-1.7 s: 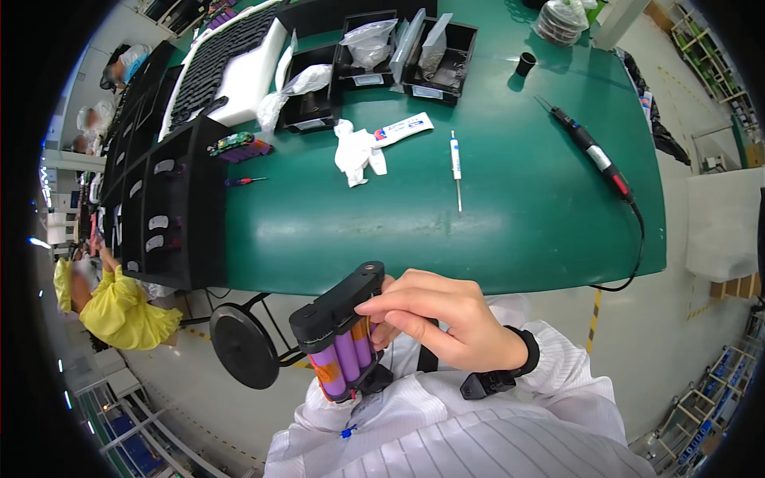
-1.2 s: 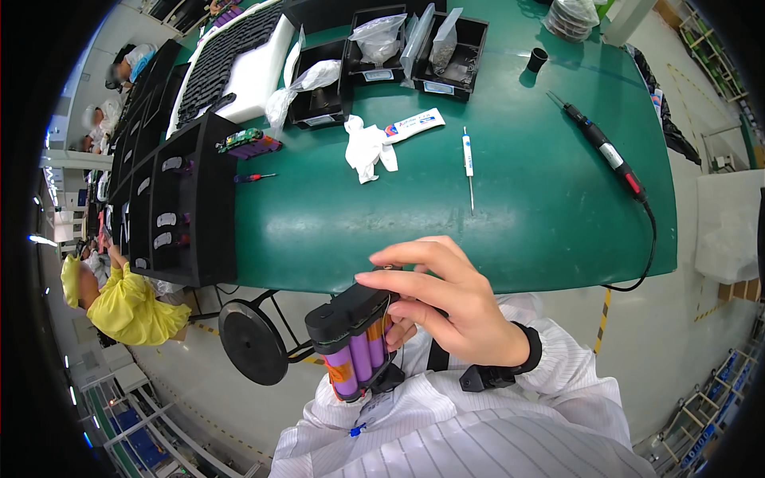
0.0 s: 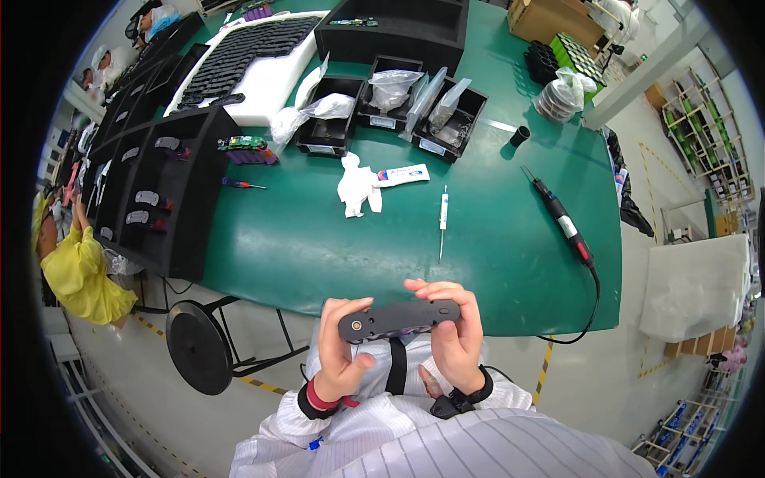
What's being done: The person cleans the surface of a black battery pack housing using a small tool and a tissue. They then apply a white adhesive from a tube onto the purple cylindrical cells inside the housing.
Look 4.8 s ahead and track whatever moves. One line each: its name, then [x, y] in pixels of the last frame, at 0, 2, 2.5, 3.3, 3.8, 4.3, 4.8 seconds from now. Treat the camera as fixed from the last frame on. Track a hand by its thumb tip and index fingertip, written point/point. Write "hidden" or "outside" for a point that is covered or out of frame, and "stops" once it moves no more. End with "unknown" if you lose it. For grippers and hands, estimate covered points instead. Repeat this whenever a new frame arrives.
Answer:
black battery pack with purple cells: [398, 321] [370, 306] [357, 273] [349, 260] stops
white adhesive tube: [402, 176] [402, 176] [394, 176] [392, 248] [393, 276] [426, 261] [426, 264]
left hand: [383, 339]/[365, 304] [352, 294]/[348, 287] [332, 265]/[335, 265] [341, 283]/[327, 271] [367, 304]/[366, 292] [384, 316]/[314, 253] unknown
right hand: [436, 322]/[431, 296] [390, 300]/[390, 273] [408, 195]/[403, 168] [421, 264]/[413, 232] [390, 296]/[389, 277] [408, 266]/[421, 260] [409, 268]/[421, 263]

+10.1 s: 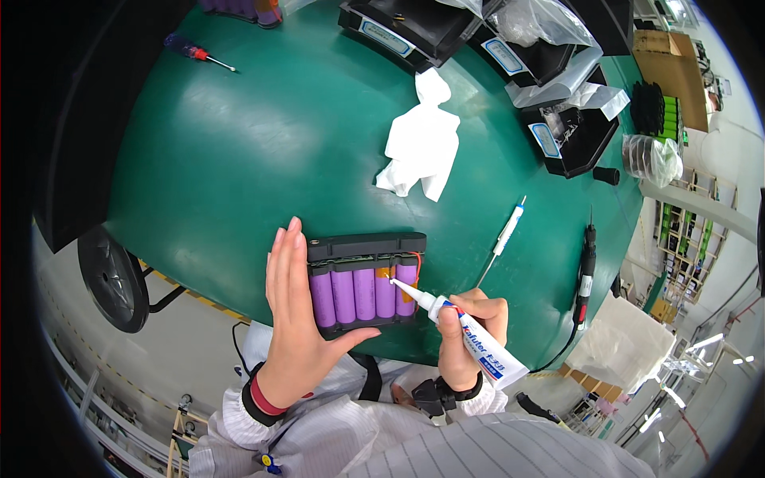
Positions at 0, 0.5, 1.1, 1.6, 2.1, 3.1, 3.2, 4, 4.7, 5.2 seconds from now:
white adhesive tube: [475, 338] [479, 338] [471, 343] [468, 346] stops
right hand: [435, 307]/[456, 304] [429, 311]/[455, 296] [429, 318]/[454, 311] [429, 317]/[451, 311] stops

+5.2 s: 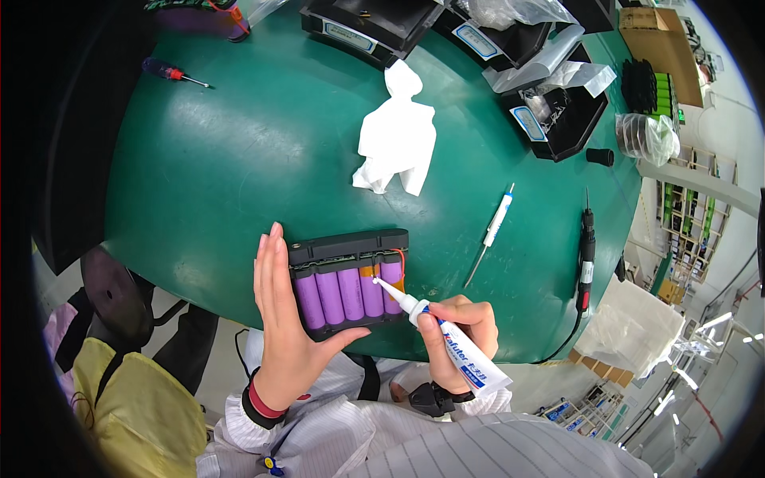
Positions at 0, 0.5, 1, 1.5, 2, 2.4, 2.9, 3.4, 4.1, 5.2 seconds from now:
white adhesive tube: [458, 347] [458, 347] [458, 346] [456, 346] [457, 347] [457, 344] [455, 343] [455, 347] [447, 357] [446, 357]
right hand: [413, 313]/[436, 307] [415, 313]/[436, 308] [412, 313]/[434, 307] [410, 313]/[431, 308] [408, 313]/[431, 305] [407, 312]/[431, 301] [403, 312]/[427, 302] [402, 316]/[426, 307] [399, 319]/[424, 312] [396, 324]/[420, 313]

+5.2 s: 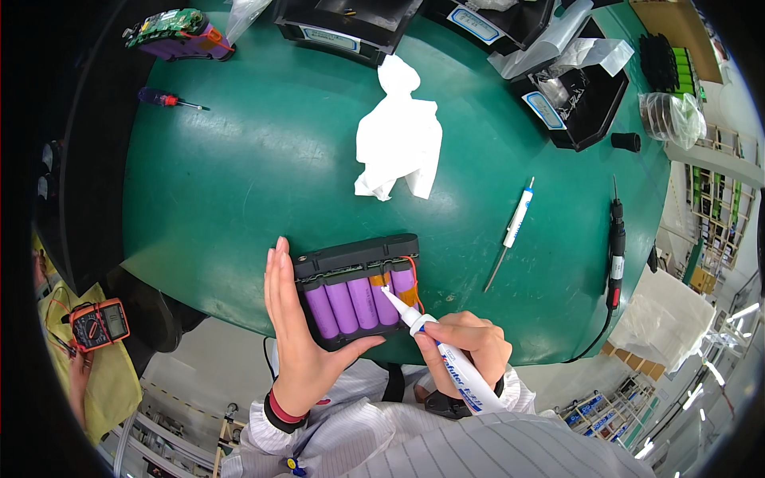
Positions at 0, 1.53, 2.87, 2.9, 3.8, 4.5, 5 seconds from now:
white adhesive tube: [459, 368] [458, 366] [456, 366] [456, 366] [459, 362] [460, 360] [507, 303]
right hand: [408, 333]/[431, 323] [408, 333]/[432, 325] [407, 331]/[432, 325] [407, 331]/[432, 325] [407, 330]/[436, 321] [408, 327]/[437, 318] [500, 290]/[489, 278]

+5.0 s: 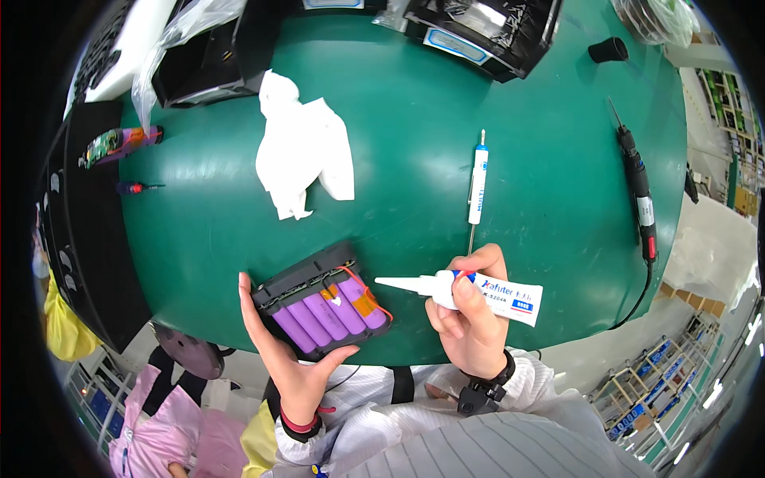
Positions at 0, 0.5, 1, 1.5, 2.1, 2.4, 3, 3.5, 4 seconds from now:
white adhesive tube: [480, 294] [502, 312] [491, 306] [457, 316] [445, 331] [445, 332] [443, 336] stops
left hand: [363, 351]/[238, 285] [300, 368]/[208, 315] [256, 362]/[221, 317] [331, 339]/[234, 289] [354, 380]/[228, 309] [354, 385]/[228, 311] unknown
right hand: [463, 282]/[457, 266] [455, 311]/[489, 269] [436, 315]/[467, 283] [401, 303]/[420, 285] [381, 318]/[407, 298] [381, 323]/[404, 298] [382, 328]/[404, 300] [381, 327]/[404, 302] [383, 331]/[406, 307]

